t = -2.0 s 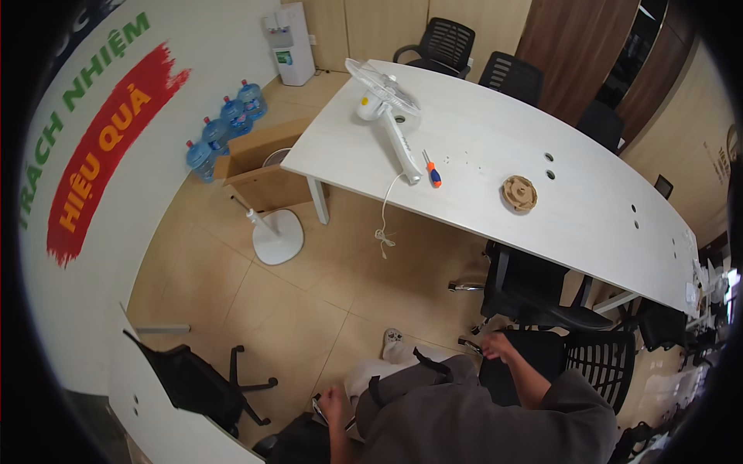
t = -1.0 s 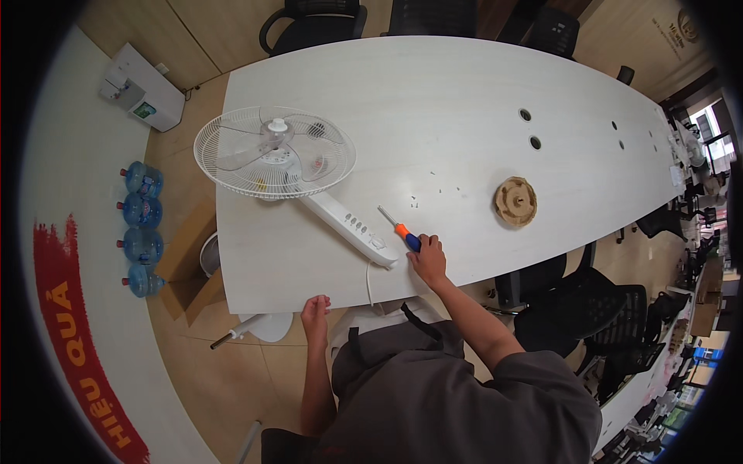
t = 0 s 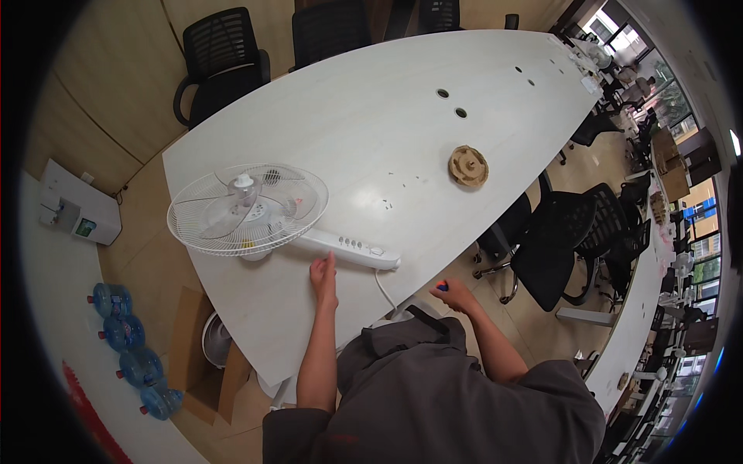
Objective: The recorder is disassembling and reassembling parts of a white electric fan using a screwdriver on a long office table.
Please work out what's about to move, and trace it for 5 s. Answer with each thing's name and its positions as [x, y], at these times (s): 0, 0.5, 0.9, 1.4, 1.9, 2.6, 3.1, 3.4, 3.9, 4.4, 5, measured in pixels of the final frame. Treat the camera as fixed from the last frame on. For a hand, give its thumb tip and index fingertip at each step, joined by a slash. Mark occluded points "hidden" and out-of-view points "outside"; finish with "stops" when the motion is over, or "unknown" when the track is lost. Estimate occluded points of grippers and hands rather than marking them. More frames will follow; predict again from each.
white electric fan: [267, 226] [271, 230] [270, 234] [271, 235] [267, 241] [265, 243] [260, 243] [262, 252] [300, 280] [299, 270] [297, 260]
orange and blue screwdriver: [442, 288] [462, 317] [451, 293] [363, 243] [362, 244] [387, 258] [397, 298] [400, 303] [391, 312] [378, 319] [364, 313]
left hand: [328, 256]/[326, 256] [339, 250]/[333, 246] [336, 266]/[329, 261] [340, 260]/[330, 263] [343, 257]/[327, 264] [339, 260]/[328, 257] [324, 255]/[322, 252] [325, 265]/[320, 258] [333, 308]/[349, 302] [306, 303]/[322, 290] [295, 305]/[321, 291]
right hand: [431, 291]/[440, 292] [452, 315]/[461, 317] [432, 283]/[439, 285] [340, 222]/[348, 224] [346, 227]/[351, 225] [376, 258]/[379, 251] [395, 312]/[388, 294] [394, 314]/[389, 299] [372, 315]/[363, 300] [360, 325]/[349, 302] [352, 327]/[339, 303]

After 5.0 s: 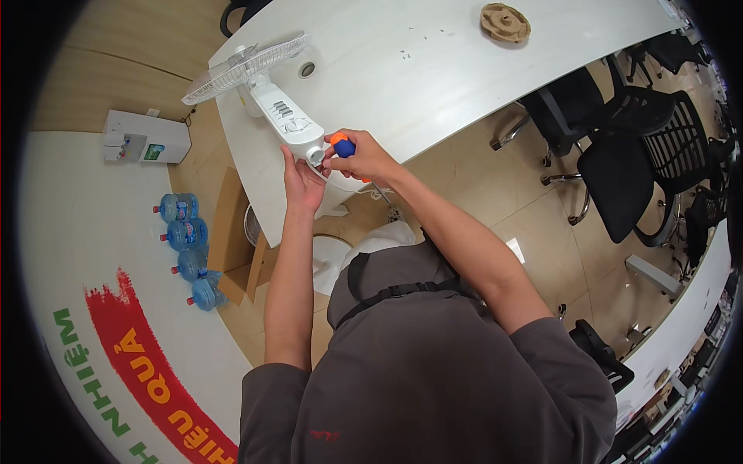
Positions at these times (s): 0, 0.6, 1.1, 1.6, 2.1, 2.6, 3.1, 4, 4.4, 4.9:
white electric fan: [261, 86] [260, 85] [244, 93] [241, 97] [270, 84] [281, 84] [280, 91] [276, 86] stops
orange and blue screwdriver: [349, 155] [341, 147] [343, 141] [370, 140] [403, 159] [414, 136] [438, 75] [438, 67] stops
left hand: [281, 147]/[316, 138] [282, 151]/[312, 139] [310, 139]/[332, 146] [347, 138]/[362, 144] [385, 163]/[391, 166] [385, 171]/[375, 170] [370, 176]/[349, 173] [355, 151]/[340, 161] [356, 253]/[355, 257] [354, 304]/[358, 304]
right hand: [328, 167]/[324, 144] [324, 165]/[323, 145] [344, 148]/[348, 127] [377, 147]/[379, 125] [409, 171]/[409, 152] [422, 154]/[421, 136] [451, 96]/[438, 81] [330, 59]/[324, 51] [339, 49]/[336, 42] [435, 105]/[438, 96]

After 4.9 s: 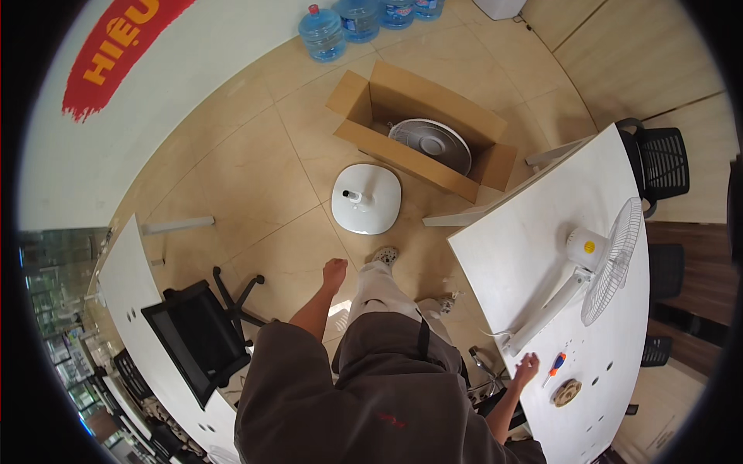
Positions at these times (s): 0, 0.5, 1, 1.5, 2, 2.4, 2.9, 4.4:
white electric fan: [592, 269] [592, 269] [592, 269] [592, 269] [589, 260] [582, 253] stops
left hand: [345, 265]/[343, 265] [352, 246]/[351, 250] [400, 239]/[399, 240] [478, 263]/[474, 238] [546, 296]/[542, 273] [528, 289]/[525, 274] [537, 290]/[535, 283] [550, 298]/[546, 285]
right hand: [529, 354]/[533, 352] [454, 380]/[452, 379] [475, 379]/[475, 376] [579, 323]/[581, 318] [602, 258]/[609, 252] [603, 250]/[610, 247] [594, 237]/[602, 230] [599, 242]/[604, 235]

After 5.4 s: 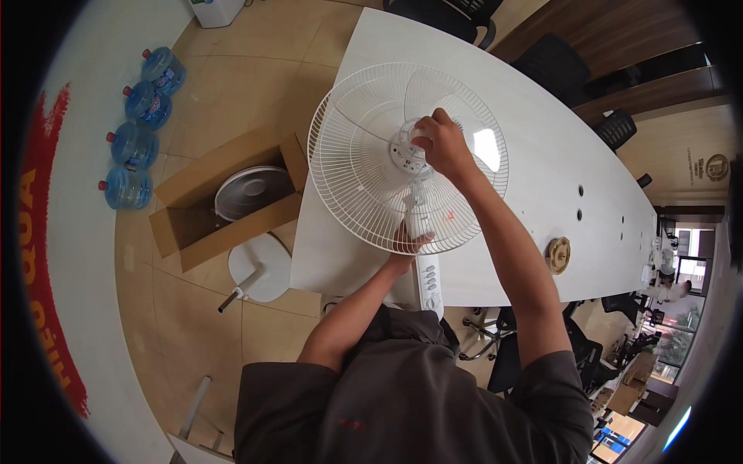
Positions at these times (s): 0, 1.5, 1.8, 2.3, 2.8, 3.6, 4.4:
white electric fan: [411, 181] [429, 174] [445, 174] [454, 174] [454, 173] [448, 172] [423, 162]
left hand: [433, 236]/[423, 218] [446, 219]/[429, 206] [452, 220]/[434, 206] [463, 222]/[440, 204] [463, 219]/[440, 203] [458, 214]/[436, 200] [399, 177]/[392, 144]
right hand: [417, 142]/[419, 129] [460, 134]/[457, 124] [480, 137]/[476, 130] [486, 138]/[483, 133] [494, 149]/[494, 136] [435, 279]/[456, 259] [413, 269]/[434, 252]

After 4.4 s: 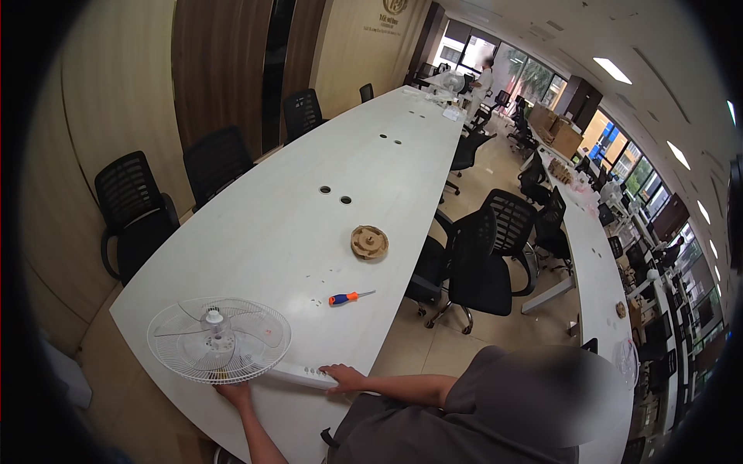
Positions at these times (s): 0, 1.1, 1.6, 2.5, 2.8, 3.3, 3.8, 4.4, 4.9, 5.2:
white electric fan: [232, 351] [224, 359] [232, 335] [224, 357] [248, 341] [243, 347] [229, 360] stops
left hand: [242, 373]/[213, 366] [230, 384]/[194, 373] [243, 373]/[201, 358] [227, 384]/[199, 380] [238, 376]/[222, 369] [237, 379]/[220, 374] [255, 400]/[227, 403] [242, 393]/[217, 384] [254, 399]/[225, 395] [260, 422]/[238, 419]
right hand: [327, 393]/[318, 368] [323, 400]/[312, 377] [342, 389]/[330, 368] [324, 394]/[307, 372] [322, 393]/[307, 370] [325, 395]/[309, 373] [328, 396]/[313, 372] stops

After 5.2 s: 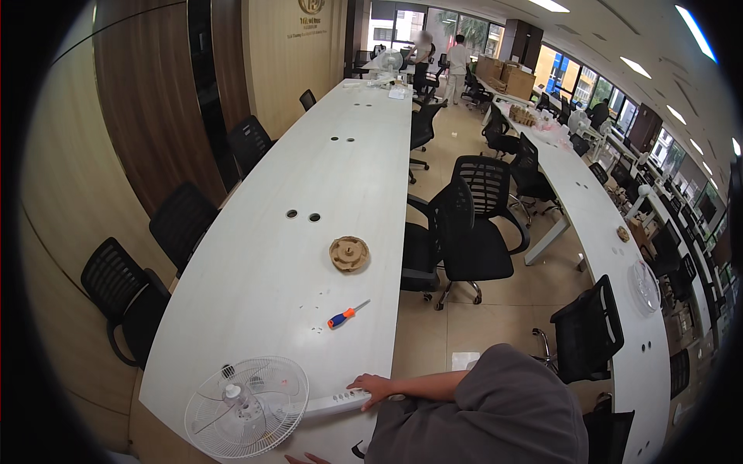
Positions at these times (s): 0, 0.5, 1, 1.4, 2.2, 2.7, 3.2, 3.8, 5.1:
small metal screw: hidden hidden hidden hidden hidden [323, 348] [350, 431] [352, 442] [359, 454]
left hand: [309, 454]/[287, 457] [313, 458]/[299, 459] [312, 456]/[298, 455] [314, 461]/[299, 459] outside outside [352, 429]/[342, 431] [349, 441]/[344, 445] [356, 460]/[355, 463]
right hand: [365, 410]/[348, 389] [377, 372]/[384, 356] [383, 375]/[393, 352] [359, 347]/[356, 336] [328, 328]/[322, 328] [324, 344]/[320, 345] [354, 427]/[349, 427] [356, 438]/[347, 438] [360, 451]/[365, 452]

